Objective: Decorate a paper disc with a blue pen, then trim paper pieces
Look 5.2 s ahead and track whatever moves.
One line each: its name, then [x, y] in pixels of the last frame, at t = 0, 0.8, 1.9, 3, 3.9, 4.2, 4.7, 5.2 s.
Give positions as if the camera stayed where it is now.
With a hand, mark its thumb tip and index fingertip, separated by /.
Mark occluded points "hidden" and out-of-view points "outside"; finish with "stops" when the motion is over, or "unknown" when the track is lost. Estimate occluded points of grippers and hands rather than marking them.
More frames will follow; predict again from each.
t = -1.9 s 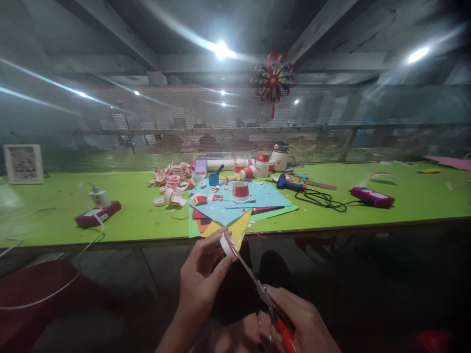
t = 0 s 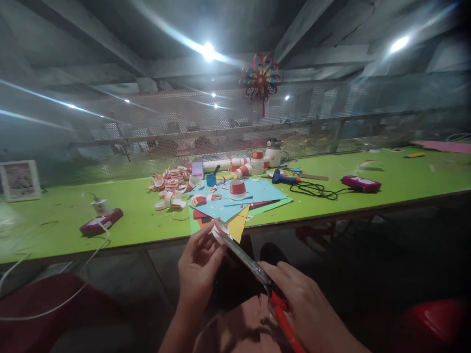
red-handled scissors: [265, 281] [267, 282] [269, 286] [270, 284] [275, 287] stops
small white and red paper cup piece: [219, 232] [220, 234] [220, 238] [224, 240] stops
left hand: [224, 245]/[213, 226] [226, 248]/[213, 229] [225, 251]/[213, 231] [226, 255]/[217, 235] [227, 257]/[220, 236] stops
right hand: [277, 302]/[255, 268] [279, 301]/[257, 267] [275, 300]/[256, 277] [275, 301]/[257, 282] [278, 301]/[261, 277] [277, 300]/[262, 268] [278, 300]/[263, 268] [278, 303]/[264, 272]

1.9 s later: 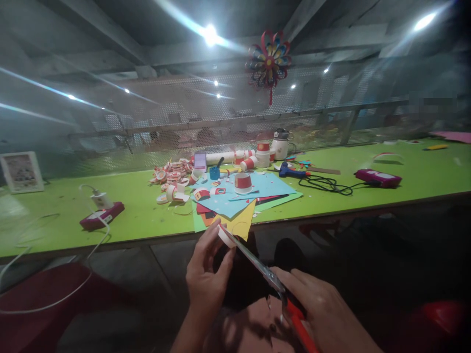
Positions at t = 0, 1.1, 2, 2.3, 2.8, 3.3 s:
red-handled scissors: [280, 288] [281, 287] [287, 291] stops
left hand: [232, 251]/[218, 229] [233, 255]/[223, 234] [234, 258]/[226, 236] stops
right hand: [286, 304]/[265, 278] [287, 306]/[266, 284] [291, 307]/[272, 280] [289, 306]/[272, 270] [290, 305]/[273, 269] [290, 309]/[274, 273]

